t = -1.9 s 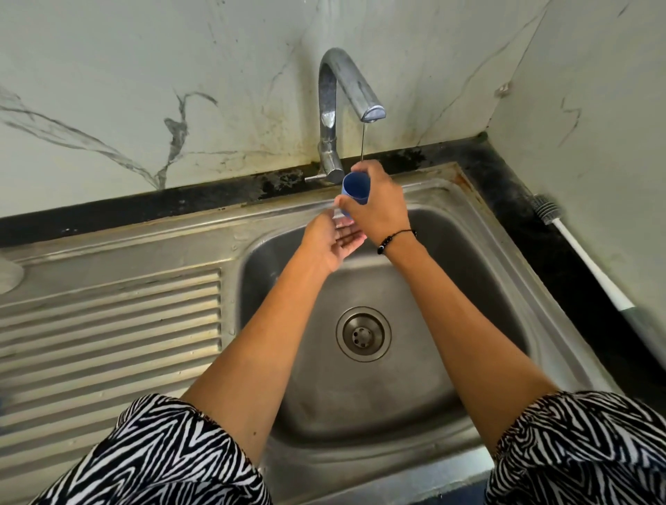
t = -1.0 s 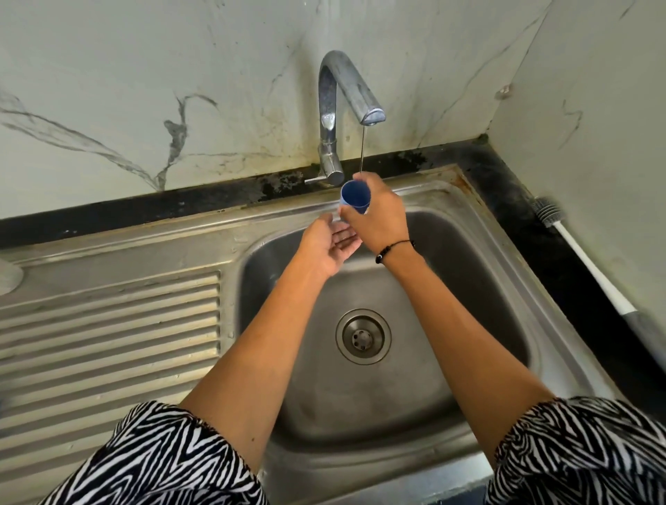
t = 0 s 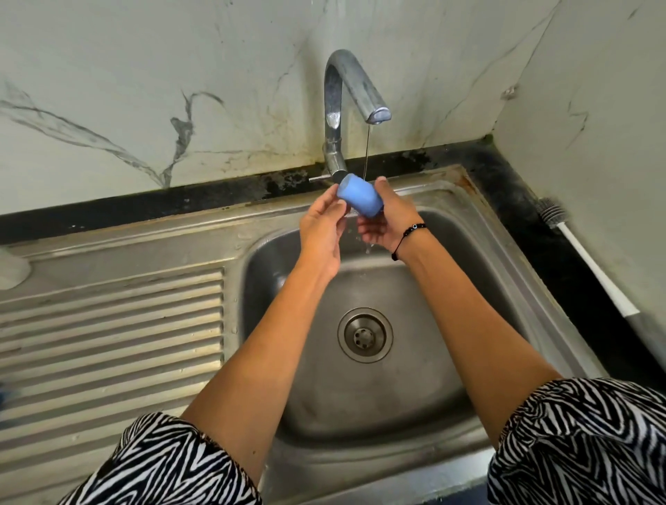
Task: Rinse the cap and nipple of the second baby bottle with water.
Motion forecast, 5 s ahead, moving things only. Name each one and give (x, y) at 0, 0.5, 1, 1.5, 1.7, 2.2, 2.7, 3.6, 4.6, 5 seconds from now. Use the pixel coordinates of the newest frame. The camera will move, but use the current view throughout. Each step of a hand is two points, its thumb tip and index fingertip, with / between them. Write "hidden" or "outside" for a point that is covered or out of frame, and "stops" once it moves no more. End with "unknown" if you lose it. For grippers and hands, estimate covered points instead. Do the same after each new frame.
light blue bottle cap: (360, 195) (347, 200) (357, 216) (352, 219) (352, 226) (242, 312) (108, 369) stops
left hand: (343, 208)/(341, 190) (342, 202)/(336, 191) (344, 233)/(356, 236) (334, 232)/(337, 207) (329, 236)/(338, 210) (217, 351)/(218, 309) (64, 405)/(74, 375) (209, 356)/(234, 325) (347, 334)/(360, 324) (339, 294)/(342, 278)
right hand: (376, 178)/(359, 207) (347, 207)/(354, 202) (353, 212)/(360, 188) (347, 231)/(356, 206) (344, 252)/(355, 219) (228, 336)/(238, 297) (102, 388)/(105, 348) (265, 350)/(263, 321) (352, 336)/(354, 326) (354, 276)/(356, 275)

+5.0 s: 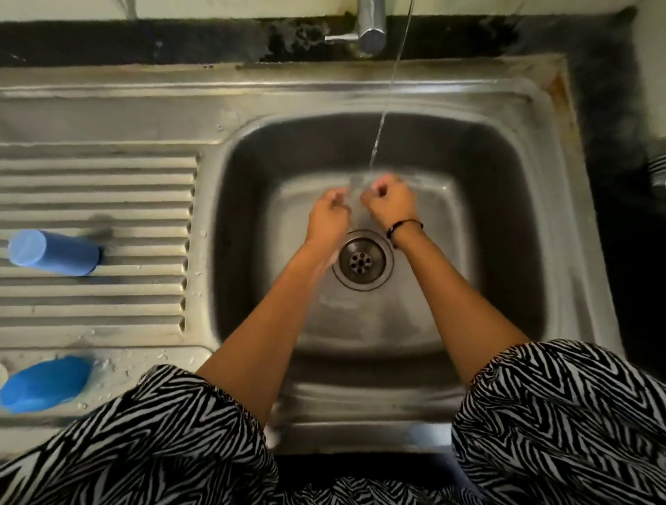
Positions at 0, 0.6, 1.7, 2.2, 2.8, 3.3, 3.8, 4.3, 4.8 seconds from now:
clear silicone nipple: (371, 193) (388, 118) (389, 87) (387, 86) (391, 64) (404, 84) (383, 86) (350, 190) (218, 233)
left hand: (341, 213)/(349, 193) (386, 120)/(392, 118) (331, 79)/(358, 106) (355, 122)/(370, 113) (362, 124)/(382, 111) (389, 85)/(392, 75) (361, 123)/(379, 114) (324, 212)/(349, 176) (184, 263)/(179, 224)
right hand: (364, 193)/(367, 193) (397, 88)/(395, 115) (372, 101)/(378, 84) (374, 95)/(383, 83) (379, 74)/(391, 53) (377, 101)/(405, 50) (369, 93)/(375, 63) (360, 177)/(345, 190) (198, 267)/(200, 228)

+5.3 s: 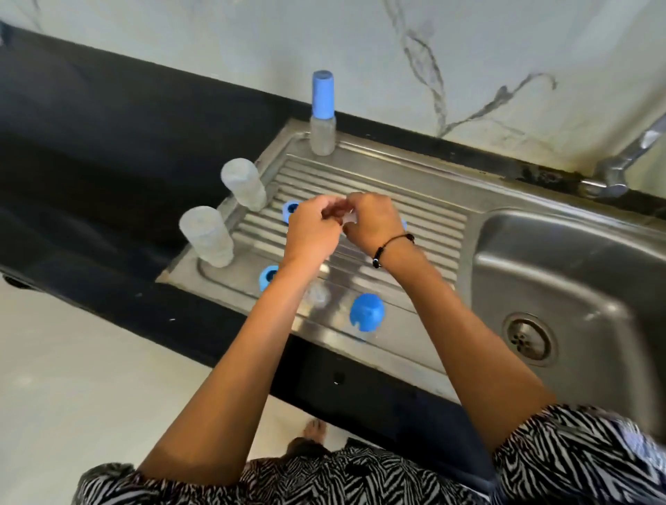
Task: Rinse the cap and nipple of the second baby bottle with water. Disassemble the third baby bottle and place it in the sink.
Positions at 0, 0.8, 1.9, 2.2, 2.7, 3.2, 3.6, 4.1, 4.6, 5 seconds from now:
chrome faucet handle: (591, 183) (591, 183) (591, 183) (587, 184) (632, 174) stops
clear baby bottle body: (323, 136) (323, 136) (323, 136) (323, 136) (323, 136) (323, 136) (323, 136) (323, 136) (323, 134) (367, 132)
light blue bottle cap: (323, 93) (323, 93) (323, 93) (323, 93) (323, 93) (323, 93) (323, 93) (323, 93) (324, 92) (386, 79)
light blue screw ring: (323, 113) (323, 113) (323, 113) (323, 113) (323, 113) (323, 113) (323, 113) (323, 113) (324, 115) (372, 106)
left hand: (330, 226)/(348, 206) (326, 213)/(341, 198) (617, 233)/(646, 228) (601, 230)/(632, 225) (612, 239)/(635, 233) (610, 278)/(622, 260) (571, 265)/(576, 246) (351, 131)/(355, 108) (320, 117)/(315, 96) (372, 128)/(372, 81)
right hand: (349, 219)/(342, 206) (357, 207)/(355, 201) (638, 205)/(624, 184) (605, 195)/(580, 173) (621, 211)/(625, 175) (620, 275)/(596, 263) (576, 267)/(550, 252) (363, 131)/(375, 106) (322, 112)/(334, 103) (375, 101)/(387, 105)

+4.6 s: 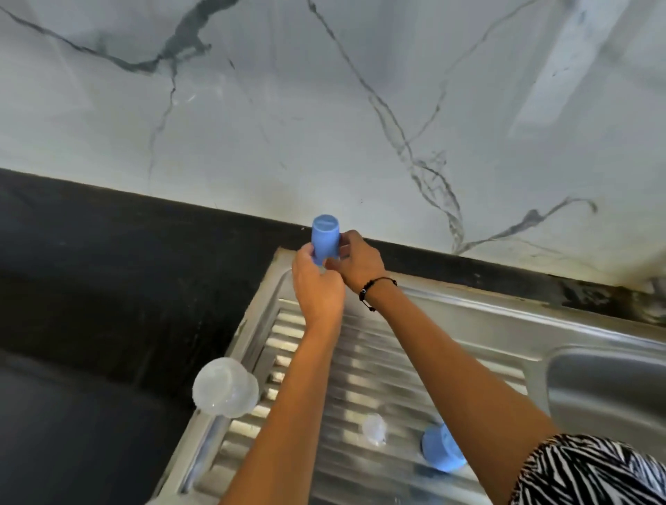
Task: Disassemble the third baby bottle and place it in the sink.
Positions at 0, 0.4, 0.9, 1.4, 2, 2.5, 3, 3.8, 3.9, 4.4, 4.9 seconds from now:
clear baby bottle body: (325, 271) (391, 288) (661, 467) outside outside outside outside outside outside outside outside
light blue bottle cap: (326, 235) (422, 245) outside outside outside outside outside outside outside outside outside
light blue screw ring: (326, 257) (400, 270) outside outside outside outside outside outside outside outside outside
left hand: (325, 270)/(315, 242) (409, 306)/(402, 248) outside outside outside outside outside outside outside outside outside
right hand: (325, 258)/(338, 241) (408, 271)/(424, 272) outside outside outside outside outside outside outside outside (656, 489)/outside

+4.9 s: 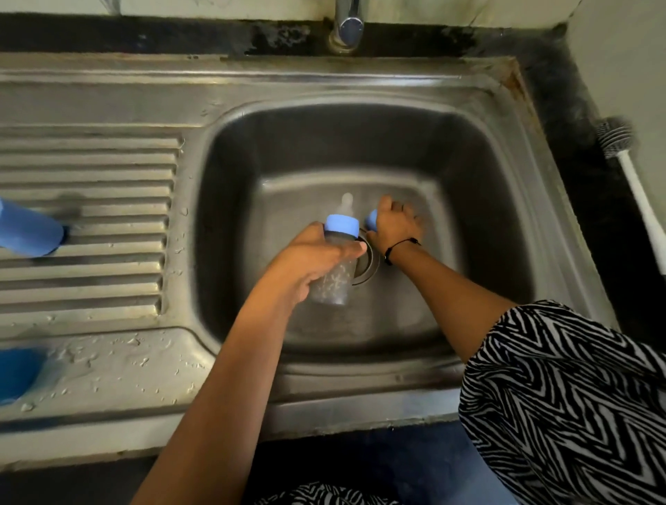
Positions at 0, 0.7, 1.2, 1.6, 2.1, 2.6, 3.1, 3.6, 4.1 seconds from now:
clear baby bottle body: (334, 271) (354, 253) (356, 245) (372, 206) (370, 198) (332, 222) (320, 265) stops
light blue bottle cap: (375, 220) (351, 257) stops
light blue screw ring: (341, 226) (364, 205) (374, 178) (412, 159) (420, 162) (411, 180) (374, 200) (341, 194) (355, 200)
clear silicone nipple: (347, 205) (375, 177) (389, 148) (444, 135) (455, 144) (438, 174) (391, 191) (386, 190) (379, 189)
left hand: (366, 243)/(347, 235) (388, 224)/(334, 182) (379, 210)/(317, 156) (345, 190)/(337, 182) (330, 178)/(347, 193) (316, 225)/(304, 211) (306, 231)/(295, 219) (351, 199)/(358, 191) (361, 157)/(369, 187)
right hand: (370, 228)/(386, 205) (362, 181)/(362, 194) (355, 184)/(343, 171) (396, 139)/(394, 140) (408, 142)/(412, 143) (403, 155)/(393, 167) (360, 198)/(382, 188) (357, 186)/(348, 184) (379, 191)/(372, 180)

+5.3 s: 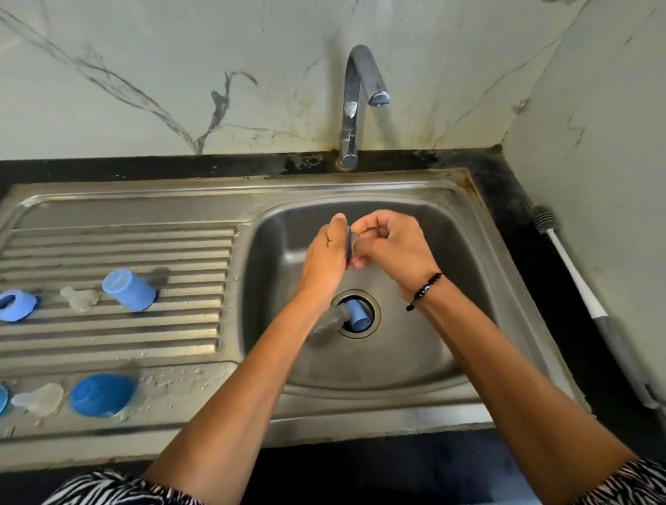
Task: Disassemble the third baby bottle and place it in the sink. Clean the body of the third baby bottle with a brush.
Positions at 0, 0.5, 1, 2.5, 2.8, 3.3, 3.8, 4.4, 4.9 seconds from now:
light blue screw ring: (349, 245) (349, 253) (358, 254) (388, 311) (399, 315) (409, 323) stops
white and grey bottle brush: (589, 298) (589, 298) (589, 298) (589, 298) (589, 298) (589, 298) (566, 293) (535, 295) (405, 287)
left hand: (339, 213)/(355, 243) (353, 217)/(357, 241) (361, 219)/(368, 244) (367, 336)/(357, 328) (363, 331)/(359, 323) (417, 307)/(425, 303) (558, 288)/(563, 286) (521, 291)/(540, 290) (350, 300)/(354, 297)
right hand: (356, 247)/(353, 234) (367, 244)/(358, 235) (368, 244)/(363, 238) (388, 309)/(390, 305) (400, 309)/(400, 305) (454, 295)/(447, 293) (588, 295)/(592, 285) (565, 287)/(567, 274) (402, 289)/(402, 270)

